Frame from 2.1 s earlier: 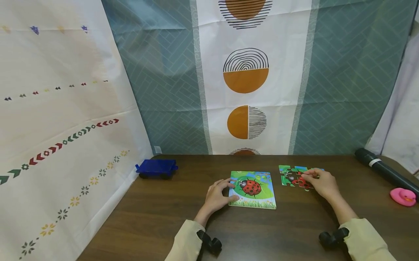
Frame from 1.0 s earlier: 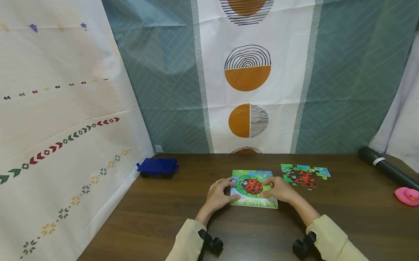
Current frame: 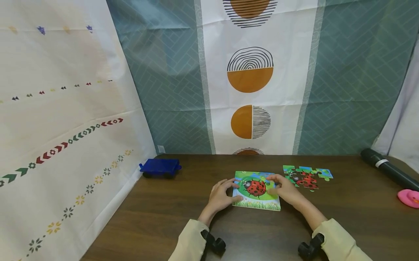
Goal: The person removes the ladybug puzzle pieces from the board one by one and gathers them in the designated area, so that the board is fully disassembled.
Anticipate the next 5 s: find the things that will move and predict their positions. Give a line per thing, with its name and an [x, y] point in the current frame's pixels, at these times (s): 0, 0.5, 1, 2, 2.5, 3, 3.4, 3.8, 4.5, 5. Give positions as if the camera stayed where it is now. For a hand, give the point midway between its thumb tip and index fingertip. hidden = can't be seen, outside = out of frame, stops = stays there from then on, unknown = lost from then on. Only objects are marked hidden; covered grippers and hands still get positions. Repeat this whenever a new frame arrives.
green and red ladybug puzzle edge piece: [271, 188] [271, 187] [270, 187] [315, 176] [329, 183] stops
right hand: [264, 186] [265, 188] [266, 187] [319, 173] [330, 180] [329, 180] [330, 180] [330, 180] [330, 182] [285, 176]

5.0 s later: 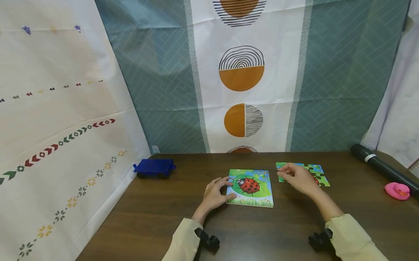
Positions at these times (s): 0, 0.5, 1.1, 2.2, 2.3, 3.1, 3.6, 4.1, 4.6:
white and green grass puzzle corner piece: [236, 199] [236, 199] [236, 195] [235, 192] [235, 192] [240, 186] [265, 180] [289, 191] [288, 191]
right hand: [277, 173] [234, 190] [237, 191] [237, 190] [238, 188] [244, 183] [267, 178] [290, 186] [289, 188]

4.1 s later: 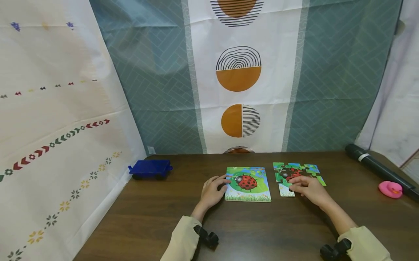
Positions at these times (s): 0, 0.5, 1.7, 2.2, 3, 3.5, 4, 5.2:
grass and ladybug legs puzzle edge piece: [248, 196] [248, 196] [248, 196] [248, 196] [246, 197] [246, 195] [245, 194] [290, 184]
right hand: [287, 186] [287, 188] [282, 183] [247, 189] [246, 195] [247, 195] [246, 191] [289, 178]

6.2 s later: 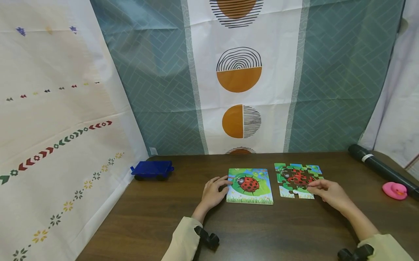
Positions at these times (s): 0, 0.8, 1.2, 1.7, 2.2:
right hand: [306, 188] [305, 183] [275, 181] [254, 188] [255, 192]

